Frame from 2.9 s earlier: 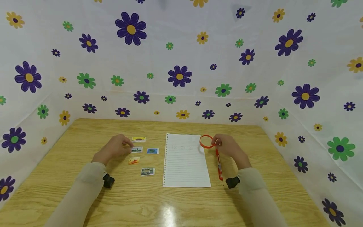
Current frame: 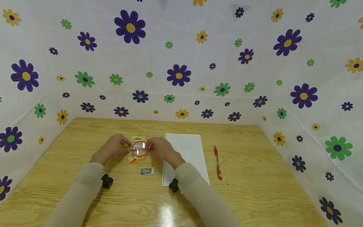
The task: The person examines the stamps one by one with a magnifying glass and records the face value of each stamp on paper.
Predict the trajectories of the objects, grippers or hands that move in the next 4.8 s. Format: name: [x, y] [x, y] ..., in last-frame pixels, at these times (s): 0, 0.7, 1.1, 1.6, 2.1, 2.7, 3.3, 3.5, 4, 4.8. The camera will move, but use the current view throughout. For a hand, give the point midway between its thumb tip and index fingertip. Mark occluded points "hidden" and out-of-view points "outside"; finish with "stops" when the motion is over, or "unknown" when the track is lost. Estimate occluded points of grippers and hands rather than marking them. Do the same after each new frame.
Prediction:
red magnifying glass: [140, 149] [140, 149] [139, 149] [140, 149] [140, 149] [140, 149] [159, 146] [170, 145] [193, 143] [228, 146]
right hand: [151, 150] [151, 150] [150, 150] [150, 150] [150, 150] [152, 150] [168, 146] [179, 146] [201, 146] [233, 150]

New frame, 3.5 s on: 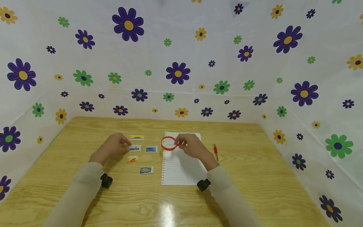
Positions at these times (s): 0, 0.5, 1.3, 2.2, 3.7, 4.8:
red magnifying glass: [170, 144] [193, 142] [227, 145] [238, 150] [240, 152] [241, 151]
right hand: [178, 144] [201, 144] [233, 149] [243, 154] [245, 155] [243, 150]

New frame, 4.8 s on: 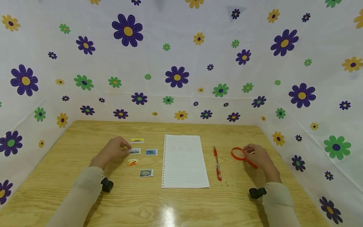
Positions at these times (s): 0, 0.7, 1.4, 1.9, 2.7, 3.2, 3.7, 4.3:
red pen: [217, 164] [217, 164] [217, 164] [217, 164] [212, 163] [204, 139] [198, 137] [189, 138]
left hand: [134, 150] [134, 148] [157, 158] [166, 166] [165, 168] stops
right hand: [243, 152] [238, 150] [216, 152] [215, 154] [214, 155] [204, 144] [194, 142] [184, 144]

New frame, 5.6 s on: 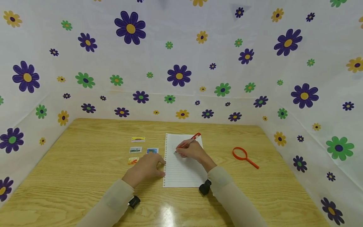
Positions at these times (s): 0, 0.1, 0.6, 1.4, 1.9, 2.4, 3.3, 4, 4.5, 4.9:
red pen: [188, 143] [188, 143] [187, 142] [188, 142] [188, 142] [188, 142] [188, 142] [198, 145] [207, 155] [214, 159]
right hand: [178, 149] [178, 149] [177, 149] [178, 150] [178, 148] [178, 148] [178, 148] [191, 146] [205, 148] [211, 148]

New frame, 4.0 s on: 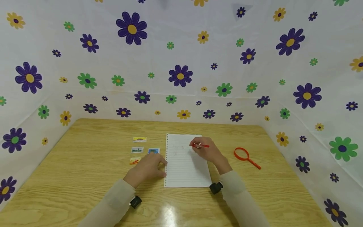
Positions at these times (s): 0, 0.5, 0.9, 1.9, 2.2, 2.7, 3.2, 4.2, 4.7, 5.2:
red pen: [199, 146] [208, 156] [215, 159] [221, 163] stops
right hand: [192, 147] [206, 148] [212, 148] [219, 153] [219, 153] [217, 153] [217, 154] [217, 154] [216, 151] [217, 150]

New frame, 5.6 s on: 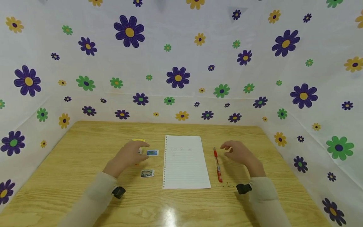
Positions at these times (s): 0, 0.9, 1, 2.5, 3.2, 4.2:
red magnifying glass: [242, 154] [242, 154] [242, 154] [232, 149] [199, 141] [176, 139]
left hand: [151, 150] [137, 141] stops
right hand: [222, 151] [238, 154] [239, 154] [238, 154] [207, 144] [184, 141]

